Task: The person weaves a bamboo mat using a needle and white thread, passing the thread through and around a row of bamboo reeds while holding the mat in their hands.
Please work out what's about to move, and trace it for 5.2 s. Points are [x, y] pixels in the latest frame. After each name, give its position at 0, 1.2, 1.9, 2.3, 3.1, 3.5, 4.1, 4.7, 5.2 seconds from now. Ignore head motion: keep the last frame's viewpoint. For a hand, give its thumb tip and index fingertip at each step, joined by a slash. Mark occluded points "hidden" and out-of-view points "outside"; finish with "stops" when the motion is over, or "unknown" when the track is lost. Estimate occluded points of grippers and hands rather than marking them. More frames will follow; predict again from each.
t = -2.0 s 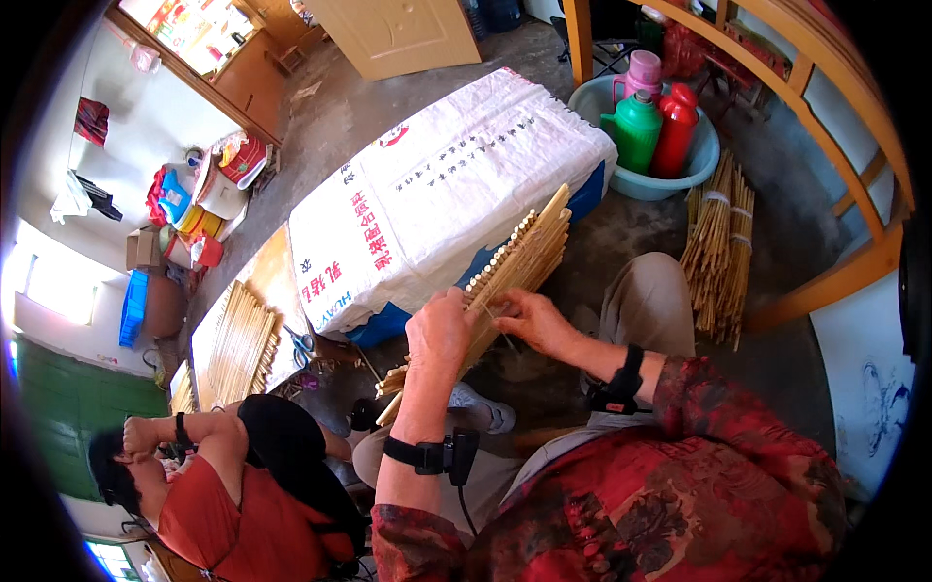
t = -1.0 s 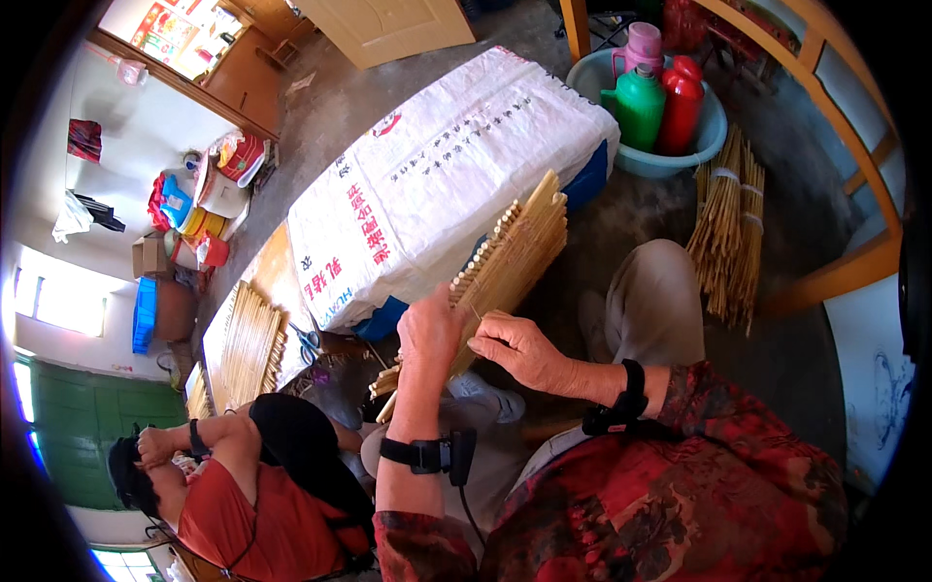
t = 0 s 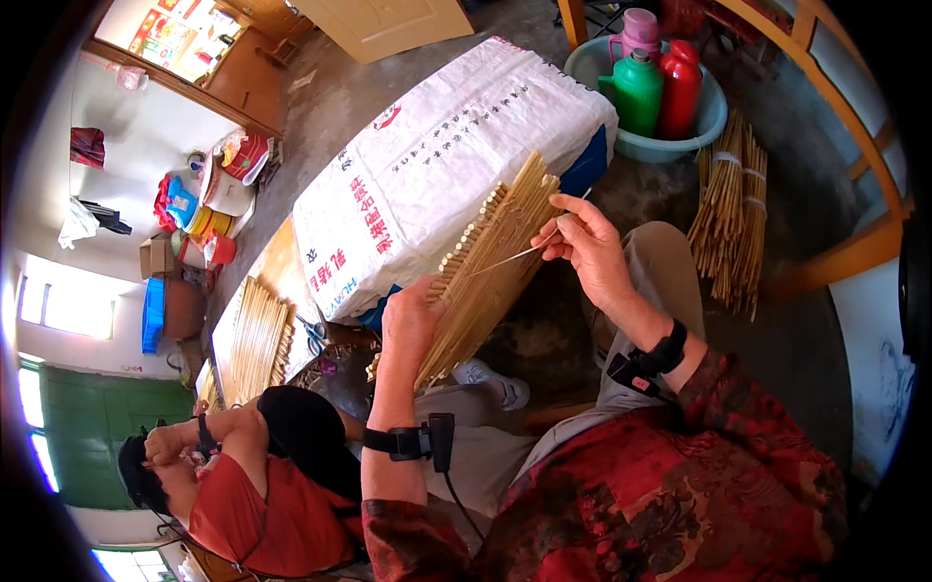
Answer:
woven bamboo reed mat: [481, 279] [512, 253] [510, 253] [512, 249] [511, 249] [529, 249] [570, 268] [576, 275] [577, 268]
metal needle with white thread: [561, 226] [476, 265] [473, 271] [473, 271] [477, 272] [514, 276] [576, 293] [608, 303] [603, 300]
left hand: [452, 304]/[437, 279] [461, 285]/[448, 270] [458, 289]/[446, 275] [460, 287]/[448, 274] [465, 290]/[451, 275] [493, 297]/[478, 276] [559, 321]/[546, 294] [583, 332]/[570, 306] [579, 323]/[571, 303]
right hand: [561, 219]/[548, 204] [491, 270]/[481, 264] [507, 274]/[478, 267] [499, 274]/[477, 268] [496, 276]/[481, 270] [528, 282]/[522, 278] [595, 306]/[584, 294] [629, 317]/[620, 309] [624, 315]/[614, 304]

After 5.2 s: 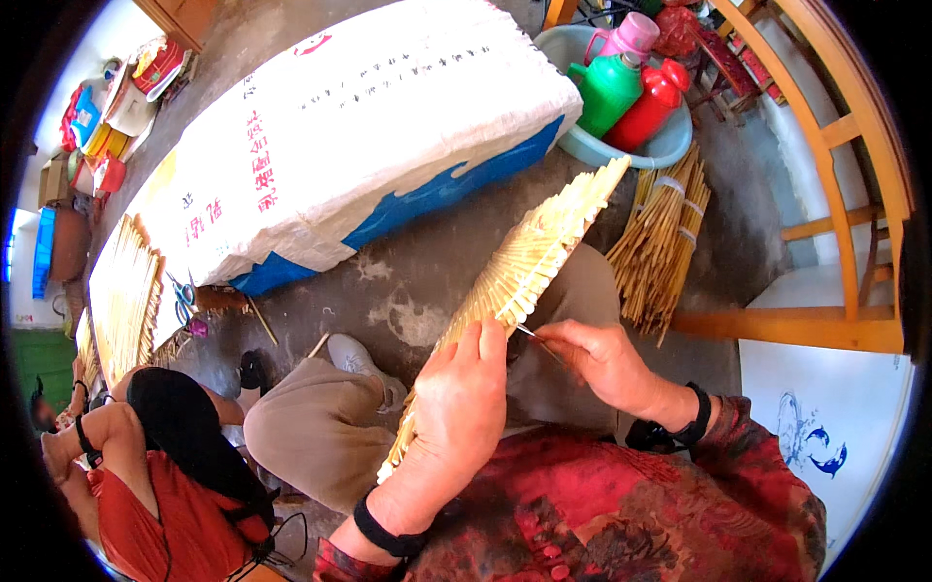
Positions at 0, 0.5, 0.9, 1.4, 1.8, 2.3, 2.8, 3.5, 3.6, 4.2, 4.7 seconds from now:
woven bamboo reed mat: [504, 288] [496, 293] [509, 310] [519, 323] [526, 308] [535, 304] [528, 306] stops
left hand: [494, 355]/[489, 332] [493, 367]/[489, 333] [498, 445]/[488, 383] [506, 454]/[510, 408] [526, 428]/[525, 384] [527, 410]/[508, 380] [521, 405]/[512, 372] [526, 408]/[520, 372] [526, 409]/[519, 372] [524, 413]/[520, 375] [524, 412]/[529, 370]
right hand: [549, 353]/[538, 337] [537, 350]/[524, 338] [560, 373]/[551, 365] [579, 378]/[571, 373] [568, 396]/[561, 377] [567, 397]/[550, 370] [573, 395]/[554, 376] [582, 386]/[563, 366] [583, 386]/[564, 367] [571, 388]/[567, 377] [576, 389]/[563, 372]

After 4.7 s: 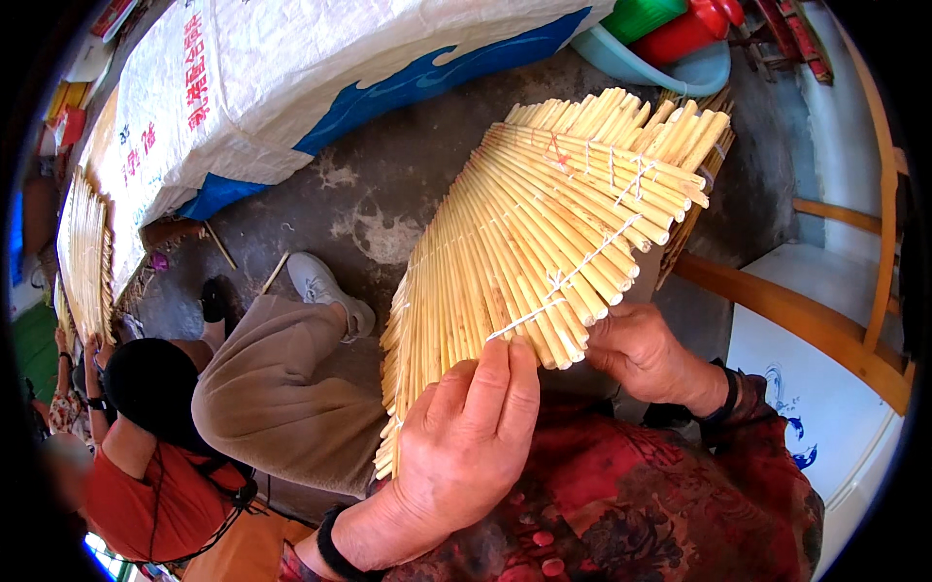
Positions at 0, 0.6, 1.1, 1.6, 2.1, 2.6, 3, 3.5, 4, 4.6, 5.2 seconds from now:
woven bamboo reed mat: [517, 247] [518, 245] [511, 252] [496, 264] [505, 252] [502, 255] [483, 271] [499, 255] [508, 246] stops
left hand: [504, 392]/[517, 342] [508, 393]/[519, 344] [517, 407]/[522, 347] [512, 412]/[533, 348] [522, 426]/[540, 355] [526, 421]/[536, 358] [510, 437]/[516, 370] [523, 415]/[548, 348] [517, 406]/[543, 345] [524, 404]/[541, 338] [524, 406]/[541, 337]
right hand: [574, 361]/[561, 341] [572, 359]/[563, 343] [578, 347]/[574, 332] [599, 348]/[588, 328] [596, 354]/[596, 345] [594, 348]/[590, 338] [596, 340]/[591, 327] [595, 342]/[583, 325] [588, 351]/[587, 342] [586, 344]/[579, 328] [589, 348]/[579, 333]

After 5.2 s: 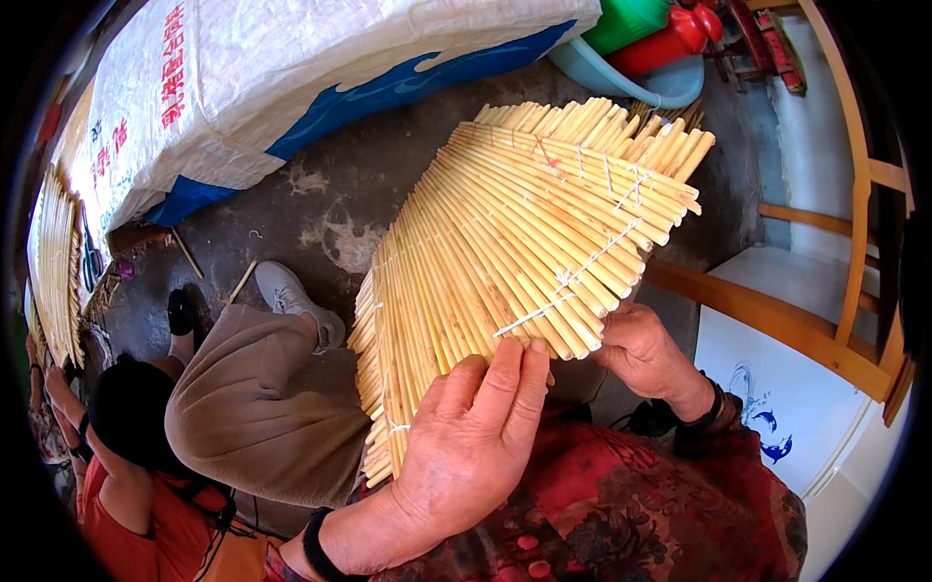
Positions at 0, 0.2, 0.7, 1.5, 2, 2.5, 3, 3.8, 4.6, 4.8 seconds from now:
woven bamboo reed mat: [498, 253] [498, 252] [504, 249] [491, 258] [484, 268] [486, 251] [463, 253] [266, 363] [272, 359] [274, 343]
metal needle with white thread: hidden hidden hidden hidden hidden hidden [527, 334] [262, 356] [300, 393] [290, 373]
left hand: [514, 414]/[532, 345] [513, 415]/[532, 345] [503, 407]/[533, 351] [509, 437]/[510, 355] [504, 415]/[511, 338] [504, 394]/[526, 326] [441, 370]/[476, 309] [240, 401]/[255, 381] [259, 407]/[253, 402] [269, 403]/[262, 393]
right hand: [573, 353]/[563, 339] [571, 357]/[560, 339] [563, 358]/[571, 348] [568, 340]/[557, 322] [582, 331]/[572, 316] [571, 324]/[560, 319] [570, 304]/[539, 283] [417, 379]/[386, 360] [315, 425]/[330, 396] [290, 380]/[301, 367]

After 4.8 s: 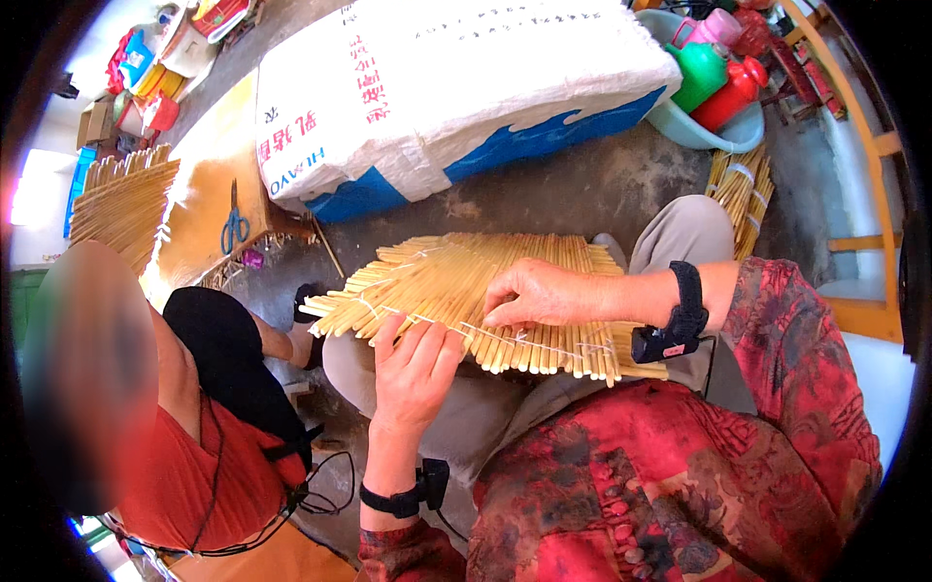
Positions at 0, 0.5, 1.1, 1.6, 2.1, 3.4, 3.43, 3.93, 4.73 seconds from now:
woven bamboo reed mat: [478, 294] [466, 292] [466, 298] [463, 297] [466, 292] [493, 284] [492, 284] [488, 286] [506, 311]
metal needle with white thread: [484, 323] [461, 310] [434, 187] [478, 265] [498, 273] hidden hidden hidden hidden
left hand: [453, 351]/[455, 335] [450, 360]/[457, 338] [450, 361]/[460, 348] [452, 357]/[457, 338] [456, 353]/[460, 339] [437, 331]/[436, 310] [436, 331]/[435, 309] [434, 330]/[431, 307] [583, 407]/[620, 400]
right hand: [487, 324]/[489, 323] [459, 296]/[472, 308] [443, 169]/[438, 194] [485, 272]/[491, 270] [502, 277]/[512, 284] [645, 502]/[660, 487] [645, 502]/[658, 485] [646, 538]/[654, 520] [671, 503]/[678, 497]

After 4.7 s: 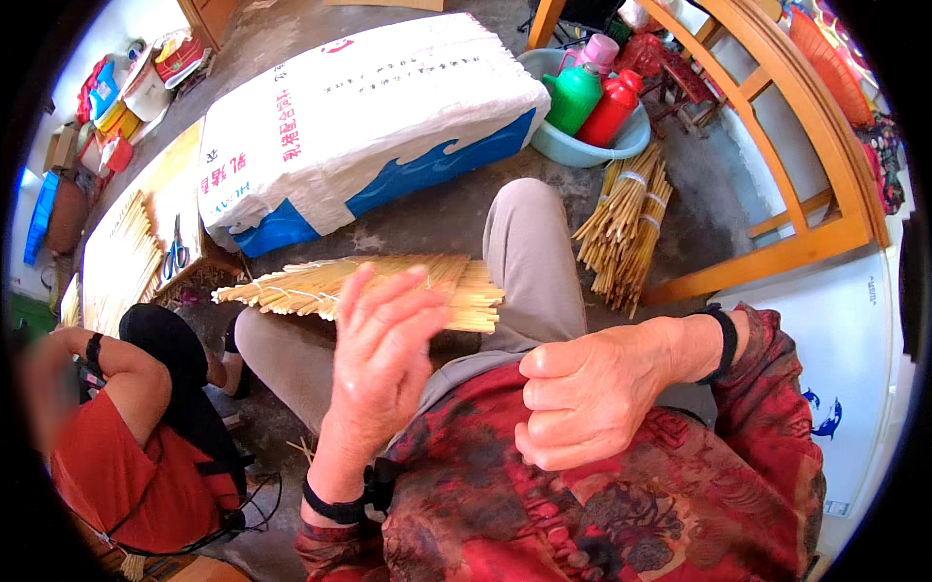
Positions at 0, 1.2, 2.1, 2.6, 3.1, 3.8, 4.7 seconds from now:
left hand: [415, 331]/[440, 314] [547, 314]/[566, 302] [553, 303]/[576, 312] [557, 348]/[581, 315] [553, 335]/[570, 304] [330, 288]/[334, 256] [312, 345]/[313, 319]
right hand: [548, 439]/[552, 428] [567, 404]/[571, 389] [578, 394]/[579, 379] [579, 413]/[579, 401] [569, 456]/[546, 439] [578, 532]/[577, 500] [469, 341]/[484, 318]

